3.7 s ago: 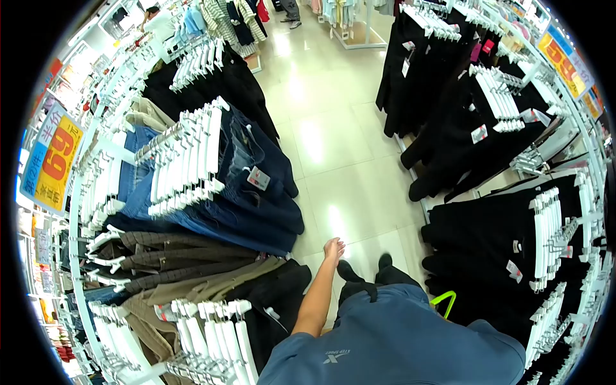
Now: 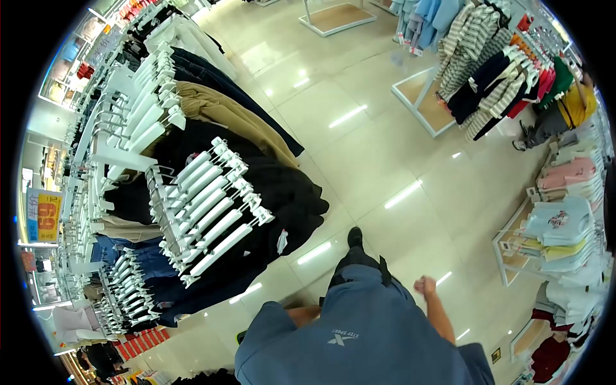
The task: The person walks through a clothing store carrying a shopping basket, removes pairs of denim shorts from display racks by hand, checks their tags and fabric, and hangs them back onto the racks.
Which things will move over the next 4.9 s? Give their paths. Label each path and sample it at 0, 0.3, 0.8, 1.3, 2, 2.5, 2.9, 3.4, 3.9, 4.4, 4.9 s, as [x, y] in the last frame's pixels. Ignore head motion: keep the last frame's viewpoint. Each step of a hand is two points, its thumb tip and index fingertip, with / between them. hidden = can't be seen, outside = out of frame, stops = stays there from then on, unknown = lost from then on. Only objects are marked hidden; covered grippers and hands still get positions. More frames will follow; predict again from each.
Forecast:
black shopping basket with green handle: hidden [288, 305] [315, 296] [366, 257] [406, 266] [426, 272] [449, 270] [431, 257] [399, 211] [374, 179] [361, 162]
left hand: [308, 311]/[308, 308] [316, 303]/[315, 298] [361, 264]/[358, 256] [407, 210]/[402, 200] [470, 220]/[469, 224] [495, 274]/[498, 276] [484, 303]/[485, 304] [434, 330]/[424, 330] [379, 299]/[365, 297] [344, 231]/[338, 220] [334, 200]/[330, 188]
right hand: [423, 276]/[421, 278] [418, 200]/[417, 201] [420, 180]/[419, 184] [438, 147]/[438, 150] [469, 211]/[459, 206] [505, 235]/[500, 224] [509, 267]/[508, 252] [483, 303]/[492, 288] [443, 287]/[454, 277] [407, 221]/[416, 213] [393, 212]/[408, 214]

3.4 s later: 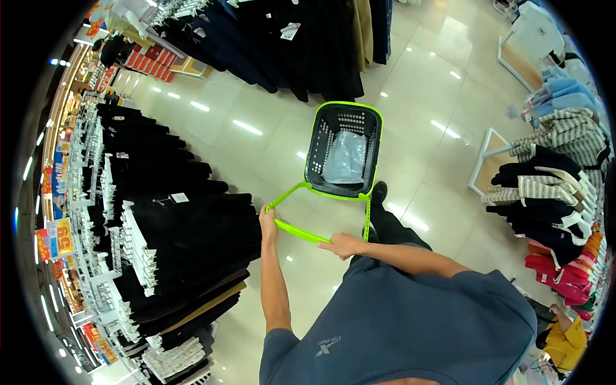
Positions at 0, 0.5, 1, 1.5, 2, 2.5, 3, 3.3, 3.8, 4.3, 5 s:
black shopping basket with green handle: [344, 150] [369, 102] [379, 67] [384, 52] [422, 47] [462, 35] [453, 11] outside outside outside outside
left hand: [272, 211]/[269, 203] [282, 125]/[281, 120] [325, 68]/[332, 65] [344, 51]/[352, 48] [366, 40]/[370, 37] [433, 43]/[433, 53] [448, 27]/[446, 37] [446, 14]/[443, 23] [442, 10]/[443, 16] [451, 2]/[454, 9] outside
right hand: [318, 246]/[341, 256] [316, 162]/[334, 181] [359, 92]/[373, 109] [358, 78]/[367, 98] [402, 56]/[413, 75] [479, 60]/[486, 65] [488, 38]/[492, 34] [482, 23]/[484, 19] [477, 9]/[477, 8] outside outside

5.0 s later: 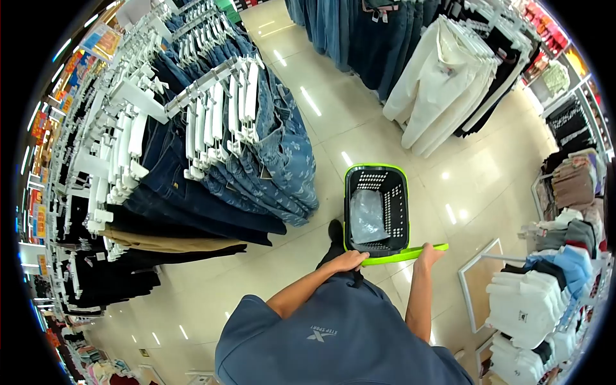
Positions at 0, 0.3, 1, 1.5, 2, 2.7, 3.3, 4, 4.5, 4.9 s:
black shopping basket with green handle: [376, 209] [339, 164] [317, 83] [346, 57] [373, 26] [319, 53] [296, 46] [300, 37] [306, 19] [306, 19]
floral-print blue jeans on a white hanger: [287, 144] [287, 144] [287, 144] [287, 144] [287, 144] [287, 144] [287, 144] [287, 144] [284, 132] [292, 139]
left hand: [367, 254]/[356, 267] [355, 216]/[349, 234] [342, 175]/[341, 178] [372, 180]/[371, 174] [380, 154]/[377, 151] [333, 157]/[331, 158] [312, 169]/[309, 172] [286, 163]/[277, 178] [272, 144]/[268, 150] [278, 144]/[289, 151]
right hand: [426, 242]/[436, 240] [415, 199]/[425, 199] [399, 169]/[411, 170] [410, 149]/[420, 151] [401, 138]/[404, 137] [387, 142]/[386, 144] [368, 117]/[367, 119] [371, 119]/[373, 124] [319, 100]/[319, 104] [273, 85]/[273, 85]

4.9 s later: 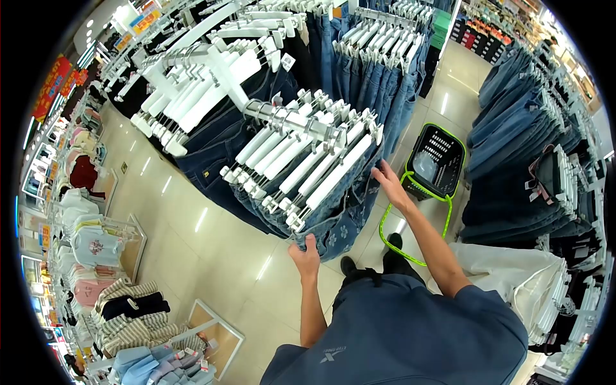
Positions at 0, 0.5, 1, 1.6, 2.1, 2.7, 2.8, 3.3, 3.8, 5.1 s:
floral-print blue jeans on a white hanger: [346, 212] [348, 209] [374, 215] [369, 217] [369, 233] [363, 242] [361, 244] [361, 251] [378, 257] [404, 221]
left hand: [308, 232]/[311, 244] [326, 254]/[317, 249] [326, 250]/[316, 227] [299, 245]/[295, 224] [296, 261]/[293, 235] [297, 265]/[302, 233] [291, 265]/[298, 233] [287, 235]/[307, 212] [311, 256]/[311, 253] [397, 263]/[399, 271]
right hand: [374, 169]/[382, 159] [388, 174]/[382, 170] [457, 186]/[439, 168] [460, 187]/[441, 169] [450, 200]/[442, 189] [434, 206]/[424, 199] [445, 199]/[424, 201] [418, 264]/[400, 259] [427, 271]/[427, 274] [466, 211]/[453, 231]

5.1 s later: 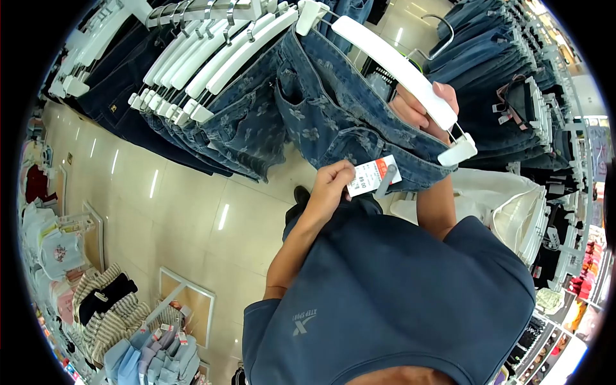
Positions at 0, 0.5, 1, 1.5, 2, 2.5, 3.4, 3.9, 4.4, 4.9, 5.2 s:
floral-print blue jeans on a white hanger: [356, 125] [355, 117] [346, 126] [354, 116] [361, 116] [349, 127] [332, 136] [321, 156] [333, 142] [343, 143] [343, 143]
left hand: [352, 170]/[356, 181] [348, 172]/[354, 182] [345, 131]/[348, 159] [341, 145]/[348, 148] [334, 169]/[343, 164] [324, 138]/[309, 147] [268, 173]/[285, 130] [249, 187]/[272, 134] [299, 162]/[287, 154] [364, 195]/[371, 185] [366, 208]/[380, 194]
right hand: [442, 83]/[426, 113] [443, 82]/[426, 111] [424, 93]/[414, 127] [449, 92]/[430, 119] [462, 77]/[436, 96] [436, 102]/[412, 127] [446, 104]/[418, 134] [427, 148]/[384, 141] [439, 150]/[360, 87] [427, 162]/[376, 141] [429, 163]/[383, 141]

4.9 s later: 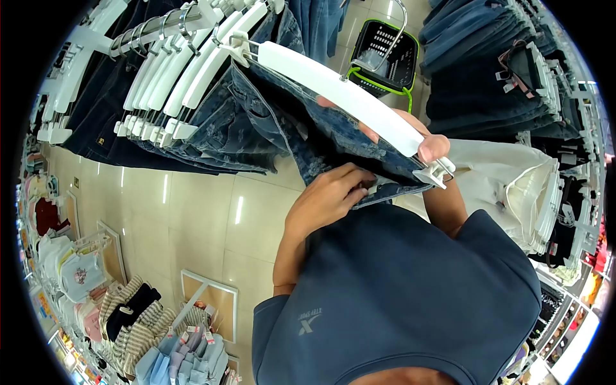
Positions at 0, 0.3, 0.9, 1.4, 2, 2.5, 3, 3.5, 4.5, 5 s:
floral-print blue jeans on a white hanger: [332, 140] [332, 140] [333, 140] [328, 136] [323, 134] [318, 127] [332, 130] [342, 124] [329, 147] [312, 131]
left hand: [363, 189]/[371, 178] [367, 203]/[380, 187] [370, 195]/[373, 187] [358, 181]/[365, 179] [351, 182]/[363, 168] [308, 150]/[311, 144] [294, 128]/[286, 120] [295, 137]/[287, 134] [346, 159]/[345, 132] [358, 141]/[342, 143]
right hand: [424, 157]/[365, 135] [427, 157]/[373, 136] [420, 154]/[369, 137] [424, 149]/[369, 130] [425, 150]/[370, 130] [427, 140]/[380, 122] [430, 136]/[383, 122] [457, 126]/[403, 110] [427, 169]/[368, 133] [371, 182]/[368, 152]

